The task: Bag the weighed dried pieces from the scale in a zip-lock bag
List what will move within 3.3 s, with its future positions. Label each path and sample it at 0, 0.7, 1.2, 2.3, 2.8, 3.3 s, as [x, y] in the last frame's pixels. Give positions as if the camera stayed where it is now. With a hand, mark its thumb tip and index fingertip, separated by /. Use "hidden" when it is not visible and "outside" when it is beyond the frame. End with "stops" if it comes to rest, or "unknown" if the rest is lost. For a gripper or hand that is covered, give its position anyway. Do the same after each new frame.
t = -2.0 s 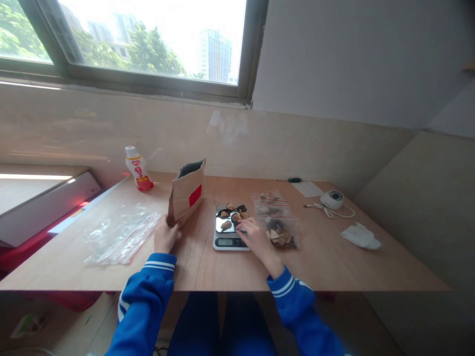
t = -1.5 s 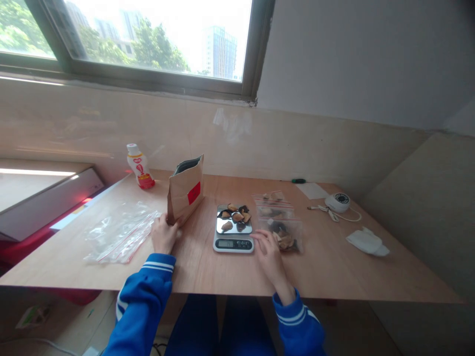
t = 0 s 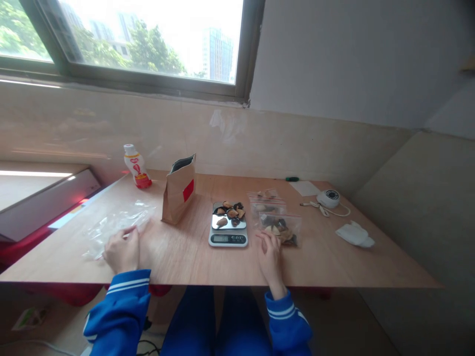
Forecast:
clear zip-lock bag: [132, 226] [213, 230] [227, 231] [195, 218] stops
left hand: [133, 230]/[136, 229] [204, 267]/[206, 252] [212, 248]/[214, 239] [187, 224]/[188, 225] [185, 220]/[185, 224] [186, 221]/[185, 222]
right hand: [261, 240]/[255, 236] [210, 257]/[204, 250] [219, 242]/[218, 246] [234, 224]/[229, 215] [235, 221]/[234, 222] [213, 211]/[212, 207]

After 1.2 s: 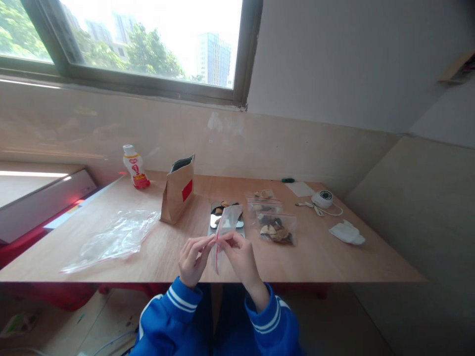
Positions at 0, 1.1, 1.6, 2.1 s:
clear zip-lock bag: [226, 228] [194, 217] stops
left hand: [211, 245]/[213, 236] [186, 222]/[187, 224] [184, 219]/[184, 223] [185, 220]/[184, 221]
right hand: [218, 238]/[217, 243] [232, 223]/[226, 214] [232, 220]/[232, 221] [212, 209]/[211, 205]

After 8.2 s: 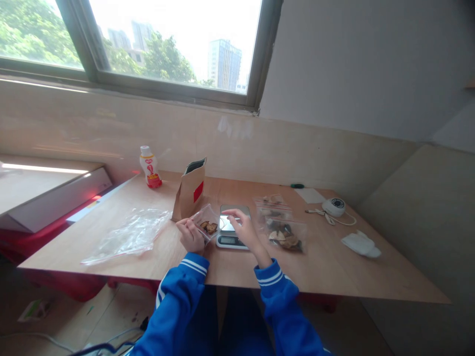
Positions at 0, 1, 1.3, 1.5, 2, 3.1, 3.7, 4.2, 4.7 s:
clear zip-lock bag: hidden [232, 238] [229, 243] [228, 250] [229, 259] [245, 257] [242, 256] [236, 258] [233, 261]
bunch of brown dried pieces: hidden [228, 246] [227, 253] [225, 258] [229, 266] [244, 265] [242, 260] [235, 263] [233, 266]
right hand: [230, 216]/[222, 214] [247, 237]/[242, 230] [254, 236]/[247, 233] [252, 239]/[248, 239] [264, 243]/[258, 241] [280, 246]/[274, 245] [276, 247]/[271, 244] [262, 247]/[256, 242] [258, 249]/[253, 247]

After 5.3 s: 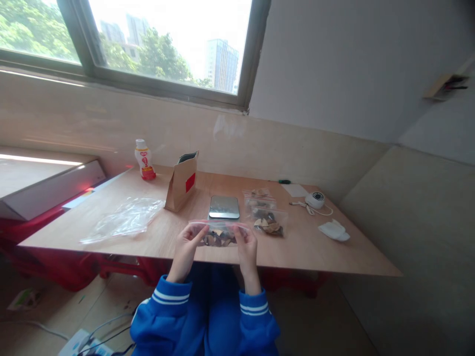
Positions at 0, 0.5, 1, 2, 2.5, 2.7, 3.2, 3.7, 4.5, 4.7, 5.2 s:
clear zip-lock bag: [219, 234] [224, 237] [222, 237] [217, 239] [218, 239] [217, 237] [217, 236] [216, 238] [218, 237] [224, 230] [265, 223]
bunch of brown dried pieces: [218, 238] [223, 241] [223, 240] [218, 243] [219, 243] [218, 240] [217, 240] [216, 242] [217, 245] [222, 239] [265, 230]
left hand: [208, 228]/[207, 223] [212, 229]/[214, 228] [215, 232]/[216, 229] [214, 235]/[214, 231] [216, 233]/[217, 233] [215, 230]/[216, 229] [216, 231]/[217, 229] [217, 231]/[218, 231] [200, 216]/[208, 227] [203, 211]/[215, 223] [176, 204]/[171, 199]
right hand: [236, 227]/[233, 225] [241, 229]/[239, 230] [233, 231]/[230, 228] [228, 233]/[224, 227] [226, 230]/[222, 230] [225, 229]/[222, 229] [222, 229]/[222, 226] [221, 228]/[228, 225] [247, 220]/[226, 220] [253, 215]/[230, 218] [286, 207]/[279, 211]

